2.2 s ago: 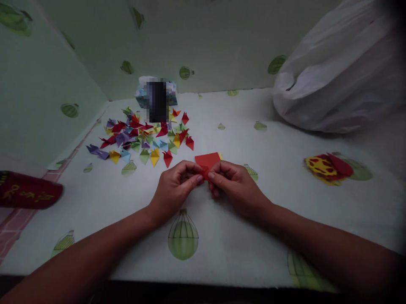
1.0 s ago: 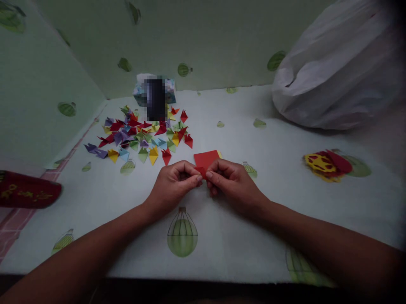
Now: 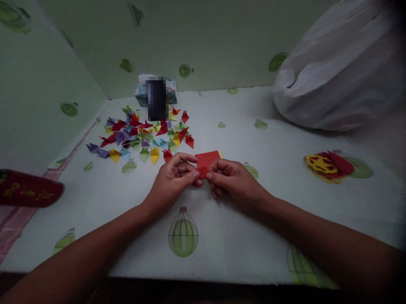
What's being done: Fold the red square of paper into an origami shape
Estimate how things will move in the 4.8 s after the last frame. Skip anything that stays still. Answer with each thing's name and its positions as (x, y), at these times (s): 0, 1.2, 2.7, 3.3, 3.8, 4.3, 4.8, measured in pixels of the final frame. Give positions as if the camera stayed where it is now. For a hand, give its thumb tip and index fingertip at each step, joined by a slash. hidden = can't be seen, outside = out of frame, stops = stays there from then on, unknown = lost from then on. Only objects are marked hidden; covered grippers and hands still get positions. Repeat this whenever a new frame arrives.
left hand: (202, 172)/(196, 163) (201, 169)/(196, 174) (199, 176)/(198, 175) (199, 179)/(199, 178) (198, 180)/(201, 181) (203, 169)/(202, 176) (206, 174)/(203, 182)
right hand: (203, 176)/(213, 178) (202, 176)/(209, 182) (206, 174)/(213, 179) (206, 176)/(213, 180) (206, 172)/(210, 181) stops

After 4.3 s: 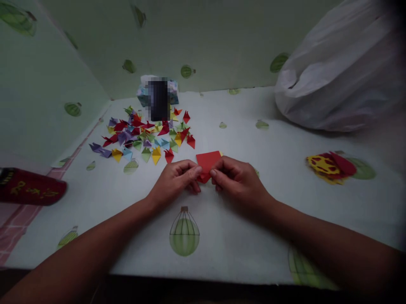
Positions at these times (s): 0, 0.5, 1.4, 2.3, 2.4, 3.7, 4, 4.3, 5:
left hand: (204, 168)/(203, 176) (207, 174)/(205, 181) (206, 176)/(201, 181) (205, 174)/(199, 180) (205, 173)/(200, 179) (205, 174)/(199, 171) (205, 175)/(200, 174) (200, 175)/(201, 179) (205, 178)/(203, 179)
right hand: (211, 172)/(217, 181) (209, 172)/(216, 180) (208, 169)/(214, 179) (207, 167)/(215, 179) (207, 167)/(215, 179) (203, 175)/(211, 181) (203, 175)/(210, 182) (205, 177)/(212, 185) (206, 180)/(211, 185)

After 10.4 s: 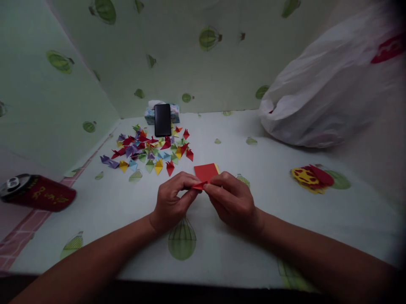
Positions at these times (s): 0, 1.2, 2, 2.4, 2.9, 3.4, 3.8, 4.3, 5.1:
left hand: (198, 187)/(201, 189) (201, 183)/(199, 188) (200, 181)/(199, 188) (200, 179)/(198, 184) (199, 181)/(194, 185) (202, 185)/(198, 177) (201, 186)/(200, 183) (202, 186)/(202, 181) (202, 186)/(199, 186)
right hand: (209, 188)/(204, 193) (205, 191)/(202, 199) (206, 189)/(204, 198) (208, 187)/(202, 189) (204, 179)/(206, 185) (204, 183)/(209, 192) stops

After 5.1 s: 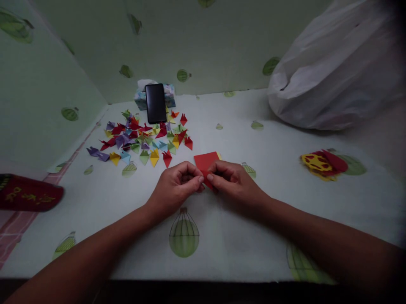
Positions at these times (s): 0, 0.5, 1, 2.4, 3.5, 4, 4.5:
small red folded origami paper: (207, 179) (208, 179) (207, 180) (197, 170) (202, 169) (203, 174) (204, 173)
left hand: (205, 179)/(201, 180) (206, 178)/(204, 178) (206, 181)/(201, 184) (198, 170)/(190, 175) (201, 171)/(198, 162) (201, 174)/(199, 168) (203, 175)/(202, 166)

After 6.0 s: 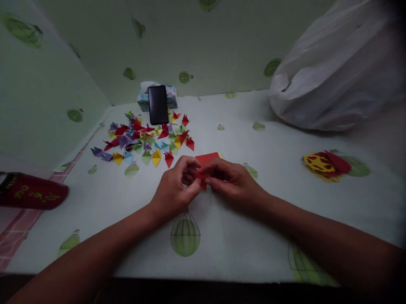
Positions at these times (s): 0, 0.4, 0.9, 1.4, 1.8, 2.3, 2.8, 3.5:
small red folded origami paper: (202, 179) (202, 177) (202, 177) (202, 171) (203, 174) (208, 169) (204, 169) (208, 170)
left hand: (201, 180)/(199, 170) (200, 179)/(198, 168) (202, 177)/(199, 166) (203, 176)/(199, 169) (203, 179)/(199, 173) (205, 174)/(198, 169) (203, 171)/(196, 170) (210, 176)/(202, 174)
right hand: (205, 180)/(203, 178) (206, 180)/(205, 180) (208, 179)/(209, 184) (207, 176)/(209, 177) (208, 177)/(211, 182) (212, 169)/(217, 173) (209, 173)/(211, 172) (212, 173)/(216, 177)

